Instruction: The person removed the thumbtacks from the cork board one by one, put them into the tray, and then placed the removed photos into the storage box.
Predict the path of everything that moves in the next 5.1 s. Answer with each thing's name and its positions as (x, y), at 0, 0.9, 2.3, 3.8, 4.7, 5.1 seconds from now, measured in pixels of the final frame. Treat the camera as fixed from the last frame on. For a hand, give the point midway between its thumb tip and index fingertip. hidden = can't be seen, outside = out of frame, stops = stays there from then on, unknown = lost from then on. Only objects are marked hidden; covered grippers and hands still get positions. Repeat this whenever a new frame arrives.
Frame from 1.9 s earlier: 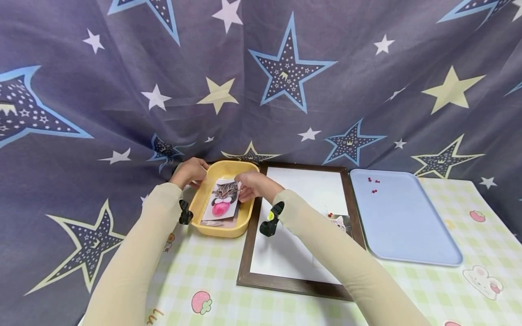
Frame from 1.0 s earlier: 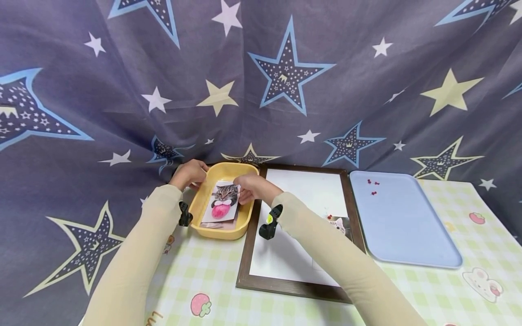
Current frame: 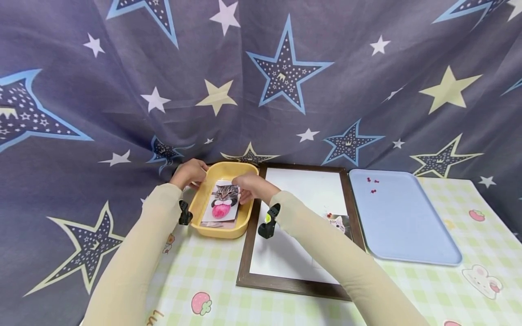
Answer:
left hand: (201, 176) (200, 176) (200, 176) (291, 189) (322, 240) (323, 244)
right hand: (231, 186) (232, 185) (230, 184) (295, 182) (319, 203) (322, 208)

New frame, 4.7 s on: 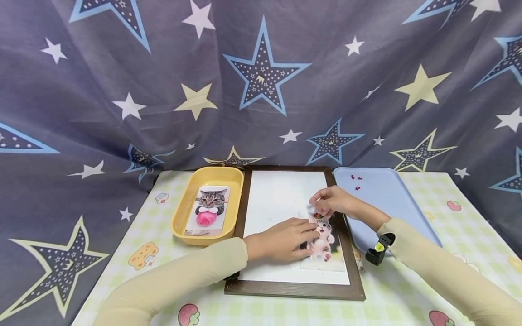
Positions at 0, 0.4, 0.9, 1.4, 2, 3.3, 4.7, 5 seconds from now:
right hand: (305, 204) (308, 209) (308, 210) (310, 214) stops

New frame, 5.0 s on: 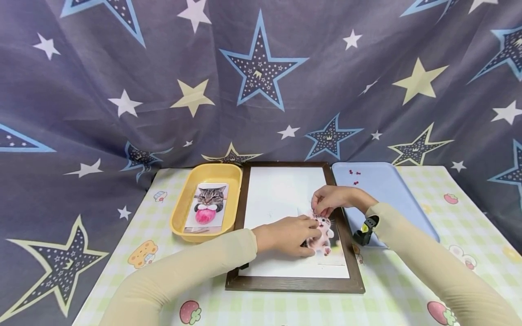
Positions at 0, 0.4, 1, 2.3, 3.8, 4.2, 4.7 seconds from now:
red thumbtack: (314, 211) (314, 211) (314, 211) (315, 210) (314, 204) (319, 195) (329, 187)
right hand: (309, 212) (309, 212) (308, 211) (309, 208) (308, 202) (313, 195) (323, 187)

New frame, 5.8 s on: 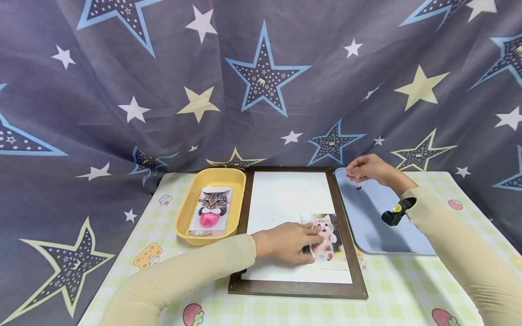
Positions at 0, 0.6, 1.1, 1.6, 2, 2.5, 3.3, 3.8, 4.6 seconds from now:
red thumbtack: (348, 176) (354, 177) (362, 181) (362, 185) (361, 187) stops
right hand: (339, 172) (347, 174) (353, 179) (355, 184) (355, 186) stops

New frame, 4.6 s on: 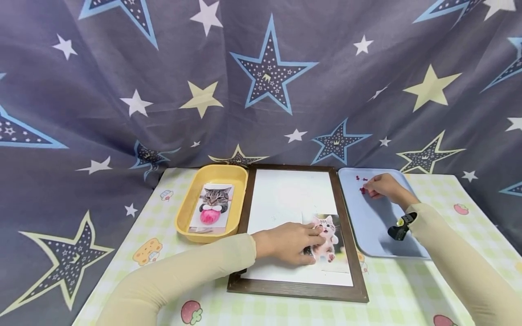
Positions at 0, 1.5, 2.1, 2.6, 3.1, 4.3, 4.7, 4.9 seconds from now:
right hand: (356, 188) (316, 201) (314, 206) (315, 210) (313, 210) (321, 211) stops

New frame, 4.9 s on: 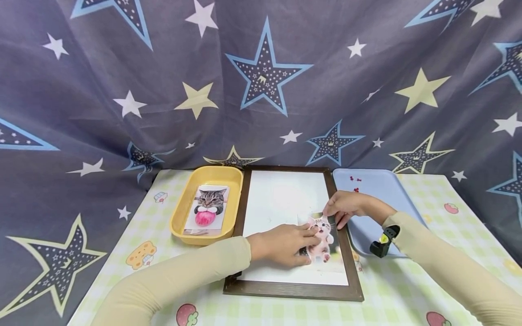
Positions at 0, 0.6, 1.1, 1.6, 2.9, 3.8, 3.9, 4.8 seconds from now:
photo of white kitten: (321, 241) (320, 241) (320, 241) (321, 240) (298, 203) (264, 180) (258, 180) (228, 189)
right hand: (317, 215) (316, 218) (316, 219) (316, 217) (310, 184) (280, 163) (275, 164) (243, 167)

